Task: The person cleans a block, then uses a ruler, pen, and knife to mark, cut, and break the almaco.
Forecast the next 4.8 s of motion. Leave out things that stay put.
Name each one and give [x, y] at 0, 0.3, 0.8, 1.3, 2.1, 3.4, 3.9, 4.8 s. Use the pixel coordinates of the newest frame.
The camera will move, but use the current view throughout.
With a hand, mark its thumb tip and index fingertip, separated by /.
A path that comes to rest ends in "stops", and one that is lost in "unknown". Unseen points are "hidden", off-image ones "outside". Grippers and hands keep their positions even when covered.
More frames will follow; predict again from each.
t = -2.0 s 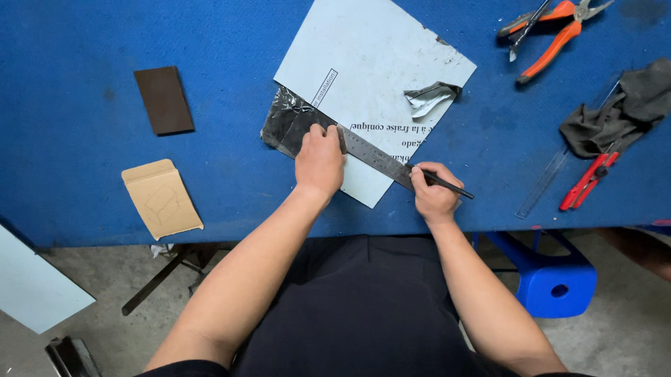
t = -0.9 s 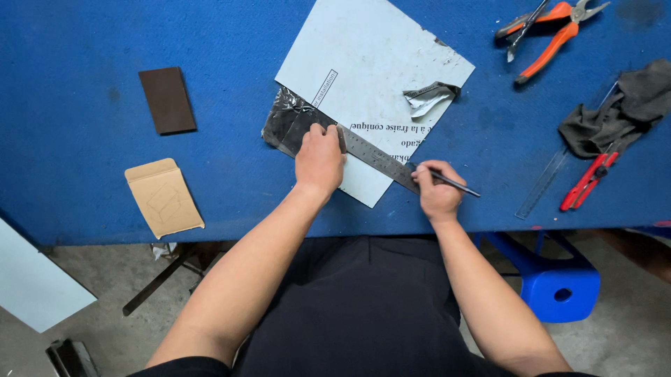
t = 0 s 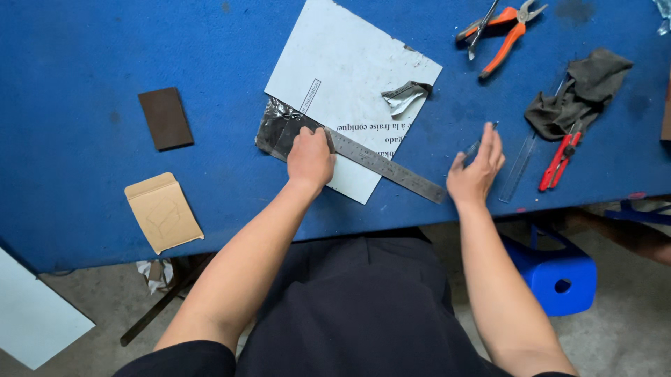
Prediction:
black pen: [470, 150] [460, 128] stops
steel try square with red handle: [364, 157] [363, 162] [339, 212] [339, 195] [352, 152] [348, 148] stops
left hand: [331, 157]/[320, 143] [325, 162]/[318, 147] [303, 223]/[292, 193] [305, 200]/[292, 173] [315, 149]/[305, 127] [316, 144]/[300, 125] [317, 143]/[300, 125] [342, 152]/[298, 123]
right hand: [462, 153]/[489, 123] [455, 174]/[475, 150] [385, 226]/[388, 208] [389, 218]/[393, 203] [393, 184]/[399, 170] [392, 181]/[396, 166] [392, 180]/[397, 165] [397, 180]/[406, 166]

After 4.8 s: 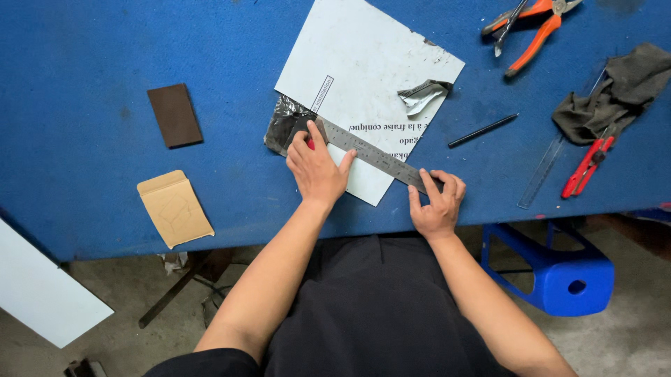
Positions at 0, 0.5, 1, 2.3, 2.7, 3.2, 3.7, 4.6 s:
steel try square with red handle: [363, 150] [362, 150] [363, 150] [371, 159] [372, 160] [350, 147] [344, 149] [340, 144]
red utility knife: [587, 167] [587, 167] [587, 167] [614, 158] [466, 151] [359, 134] [350, 137] [351, 138]
left hand: [354, 155]/[310, 124] [379, 165]/[309, 125] [388, 165]/[314, 126] [408, 178]/[333, 140] [411, 185]/[337, 144] [393, 183]/[337, 144] [393, 185]/[336, 144] [379, 181]/[337, 143]
right hand: [411, 185]/[421, 172] [412, 186]/[422, 172] [414, 191]/[423, 174] [580, 164]/[608, 157] [455, 165]/[465, 146] [365, 150]/[363, 130] [358, 150]/[357, 137] [358, 153]/[363, 145]

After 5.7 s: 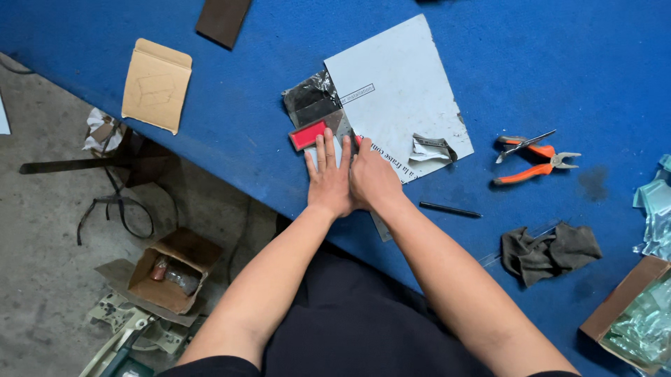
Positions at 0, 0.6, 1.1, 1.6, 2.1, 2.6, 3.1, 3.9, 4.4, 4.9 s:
steel try square with red handle: [349, 150] [355, 154] [355, 161] [358, 159] [361, 165] [358, 167] [355, 171] [358, 173] [359, 172] [365, 161]
red utility knife: [359, 142] [365, 158] [374, 181] [381, 193] [387, 204] [388, 195] [380, 191] [389, 216] [435, 199] [493, 216]
left hand: [358, 194]/[345, 137] [361, 180]/[347, 137] [368, 203]/[345, 137] [373, 209]/[346, 137] [374, 211]/[346, 137] [372, 211]/[344, 138] [373, 210]/[344, 138] [373, 211]/[344, 138] [371, 212]/[344, 137] [329, 147]/[328, 112]
right hand: [357, 158]/[361, 154] [365, 175]/[371, 172] [374, 195]/[381, 190] [381, 209]/[388, 204] [385, 220]/[392, 213] [382, 208]/[388, 205] [376, 204]/[383, 203] [388, 227]/[394, 223] [425, 202]/[438, 196] [406, 212]/[420, 198]

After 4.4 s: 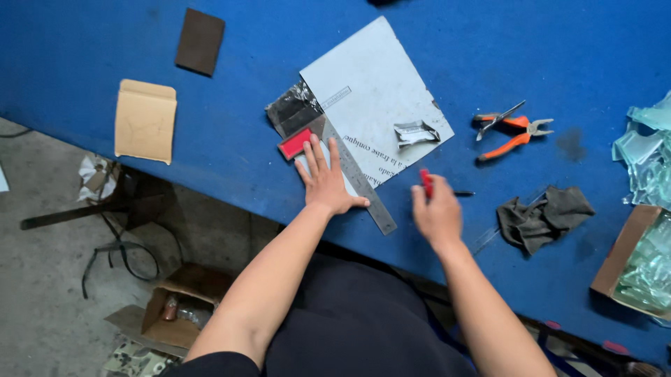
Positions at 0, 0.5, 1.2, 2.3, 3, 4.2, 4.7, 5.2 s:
steel try square with red handle: [349, 164] [352, 156] [466, 195] [518, 185] stops
red utility knife: [427, 183] [485, 189] stops
large white almaco panel: [372, 110] [372, 110] [369, 105] [378, 96] [373, 116] [414, 104] [416, 161] [528, 157]
small white almaco piece: hidden hidden hidden hidden hidden [307, 130] [285, 158] [237, 194]
left hand: [368, 207]/[330, 140] [318, 152]/[311, 120] [315, 164]/[293, 165] [327, 121]/[323, 122] [302, 137]/[293, 138] [308, 125]/[300, 135] [291, 141]/[300, 144] [250, 184]/[242, 179]
right hand: [418, 188]/[429, 180] [402, 201]/[412, 185] [439, 251]/[458, 247] [433, 103]/[455, 102] [441, 135]/[415, 164] [407, 165]/[418, 176] [444, 207]/[445, 198] [535, 211]/[547, 203]

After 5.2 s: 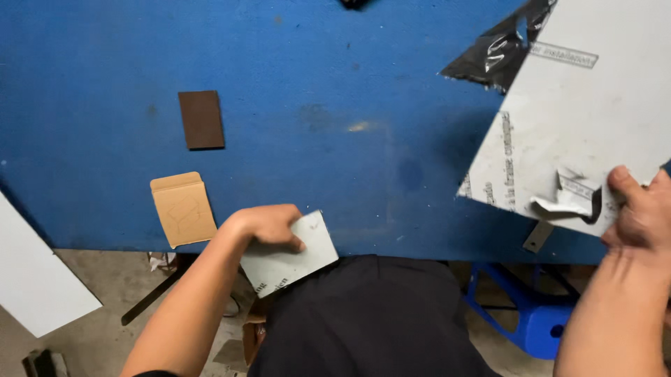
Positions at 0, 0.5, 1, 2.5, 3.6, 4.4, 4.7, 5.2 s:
steel try square with red handle: [539, 237] [539, 237] [539, 237] [539, 237] [583, 170] [390, 219] [355, 239] [405, 182]
large white almaco panel: [580, 112] [460, 85] [442, 85] [449, 83] [429, 83] stops
small white almaco piece: [290, 254] [336, 189] [365, 184] [374, 211] [403, 168] [406, 195] stops
left hand: [301, 247]/[291, 244] [312, 147]/[330, 159] [312, 175]/[341, 173] [365, 121]/[360, 106] [408, 194]/[405, 151] [321, 183]/[344, 189] [328, 192]/[331, 177] [368, 191]/[357, 172]
right hand: [607, 169]/[618, 154] [483, 127]/[504, 117] [393, 197]/[391, 187] [458, 134]/[459, 130] [556, 190]/[584, 180] [431, 248]/[418, 236] [388, 258]/[379, 254] [422, 208]/[427, 188]

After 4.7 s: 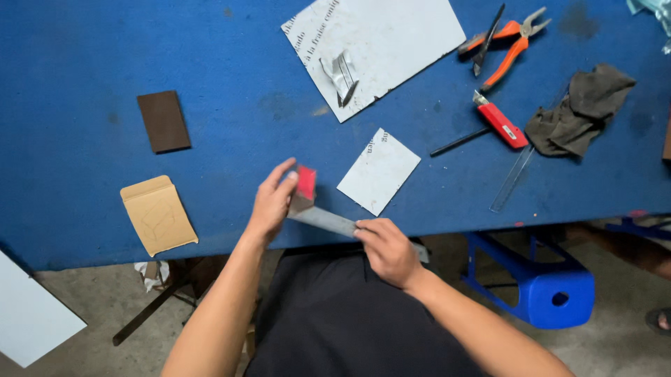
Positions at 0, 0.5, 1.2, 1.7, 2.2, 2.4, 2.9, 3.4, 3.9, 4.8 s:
steel try square with red handle: [329, 220] [373, 158] [397, 138] [397, 137] [396, 143] [390, 147] [377, 151] [404, 135] [512, 140] [449, 142]
left hand: [296, 176]/[300, 162] [340, 173]/[326, 155] [372, 175]/[373, 149] [348, 170]/[343, 144] [343, 168]/[337, 139] [338, 173]/[332, 143] [322, 177]/[312, 145] [333, 176]/[324, 150] [363, 205]/[415, 149] [344, 197]/[344, 209]
right hand: [364, 235]/[354, 231] [394, 183]/[397, 162] [412, 156]/[422, 143] [412, 156]/[422, 142] [412, 165]/[419, 149] [407, 172]/[414, 155] [397, 182]/[401, 159] [422, 172]/[434, 153] [492, 174]/[514, 168] [443, 179]/[464, 165]

